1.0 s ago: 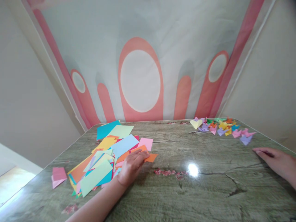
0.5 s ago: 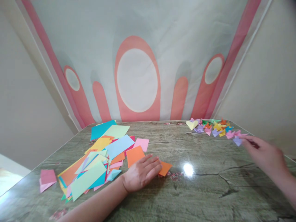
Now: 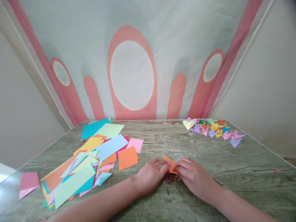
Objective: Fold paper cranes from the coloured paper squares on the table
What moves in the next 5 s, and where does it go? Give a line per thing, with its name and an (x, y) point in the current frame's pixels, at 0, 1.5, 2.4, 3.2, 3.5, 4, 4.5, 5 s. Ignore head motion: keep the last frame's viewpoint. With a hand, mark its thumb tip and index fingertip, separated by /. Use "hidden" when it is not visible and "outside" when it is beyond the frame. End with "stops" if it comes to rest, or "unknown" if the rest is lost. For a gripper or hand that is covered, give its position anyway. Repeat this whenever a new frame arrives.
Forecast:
orange paper square: (170, 166) (171, 177) stops
left hand: (166, 174)/(172, 170) (165, 180)/(162, 184) stops
right hand: (178, 174)/(174, 174) (181, 178)/(185, 184) (181, 177)/(187, 182) stops

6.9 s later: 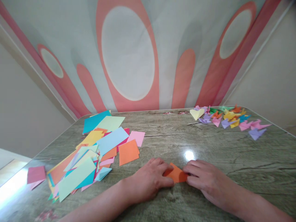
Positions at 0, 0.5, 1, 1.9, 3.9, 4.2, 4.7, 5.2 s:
left hand: (165, 186)/(173, 187) (162, 189)/(163, 192) unknown
right hand: (190, 178)/(194, 189) (191, 175)/(197, 187) (193, 175)/(199, 188) (196, 171)/(201, 188) (187, 180)/(185, 183) (187, 178)/(190, 185) (186, 175)/(192, 183) (185, 175)/(192, 182)

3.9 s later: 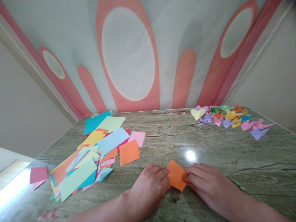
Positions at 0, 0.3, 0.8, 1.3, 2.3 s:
left hand: (169, 187)/(169, 187) (169, 179)/(165, 182) (167, 178)/(164, 182) stops
right hand: (188, 180)/(186, 184) (188, 178)/(191, 185) (187, 176)/(193, 184) stops

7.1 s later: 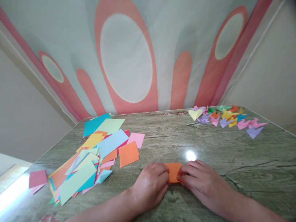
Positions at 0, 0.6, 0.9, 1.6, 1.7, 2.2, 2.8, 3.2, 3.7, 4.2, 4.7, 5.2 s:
orange paper square: (173, 173) (173, 172) (173, 172) (176, 168) (176, 164) (175, 167) (174, 167) (175, 168) (174, 166) (170, 138) (171, 141) (171, 142)
left hand: (169, 183)/(170, 184) (168, 183)/(165, 181) (169, 182)/(165, 179) (170, 175)/(167, 171) (170, 173)/(166, 167) (174, 176)/(169, 176) (173, 173)/(168, 176) (172, 174)/(167, 177) (172, 169)/(164, 173) (168, 138)/(160, 142) (168, 141)/(160, 146) (167, 141)/(159, 146)
right hand: (183, 180)/(179, 183) (185, 179)/(182, 181) (185, 176)/(182, 179) (181, 181)/(172, 177) (183, 178)/(174, 171) (182, 180)/(173, 173) (183, 172)/(181, 178) (183, 169)/(191, 178) (182, 166)/(190, 176) (176, 138)/(180, 143) (178, 142)/(181, 147) (178, 142)/(182, 147)

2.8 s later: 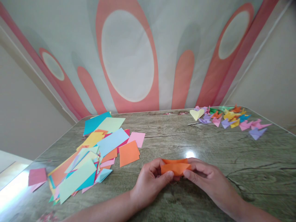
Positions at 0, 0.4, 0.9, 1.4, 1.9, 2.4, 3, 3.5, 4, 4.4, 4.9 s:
orange paper square: (176, 167) (176, 169) (175, 166) (171, 138) (172, 141) (172, 142) (172, 142) (172, 145) (173, 152) (175, 152) (179, 154)
left hand: (174, 174)/(169, 176) (173, 175)/(168, 178) (173, 170)/(165, 173) (169, 138)/(161, 142) (169, 141)/(161, 146) (169, 141)/(160, 146) (169, 142)/(167, 142) (169, 143)/(165, 145) (171, 152)/(172, 155) (173, 152)/(173, 161) (178, 157)/(177, 160)
right hand: (185, 173)/(182, 179) (185, 169)/(192, 180) (184, 167)/(191, 177) (178, 138)/(182, 143) (179, 142)/(183, 147) (179, 142)/(183, 148) (179, 142)/(184, 146) (178, 142)/(179, 137) (177, 145)/(175, 149) (177, 144)/(175, 148) (175, 146)/(177, 151)

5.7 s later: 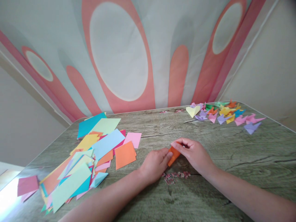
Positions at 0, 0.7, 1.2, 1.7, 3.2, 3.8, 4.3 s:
orange paper square: (173, 155) (170, 153) (171, 152) (169, 152) (166, 154) (170, 155) (166, 155)
left hand: (172, 153)/(168, 164) (167, 151)/(161, 160) (166, 150)/(163, 159) (164, 149)/(166, 152) (166, 157)/(168, 155) (160, 160)/(172, 163) (156, 164)/(156, 169)
right hand: (173, 144)/(172, 147) (173, 145)/(172, 149) (174, 144)/(172, 147) (173, 147)/(172, 151) (173, 161)/(167, 162) (178, 159)/(179, 165) (180, 159)/(181, 166)

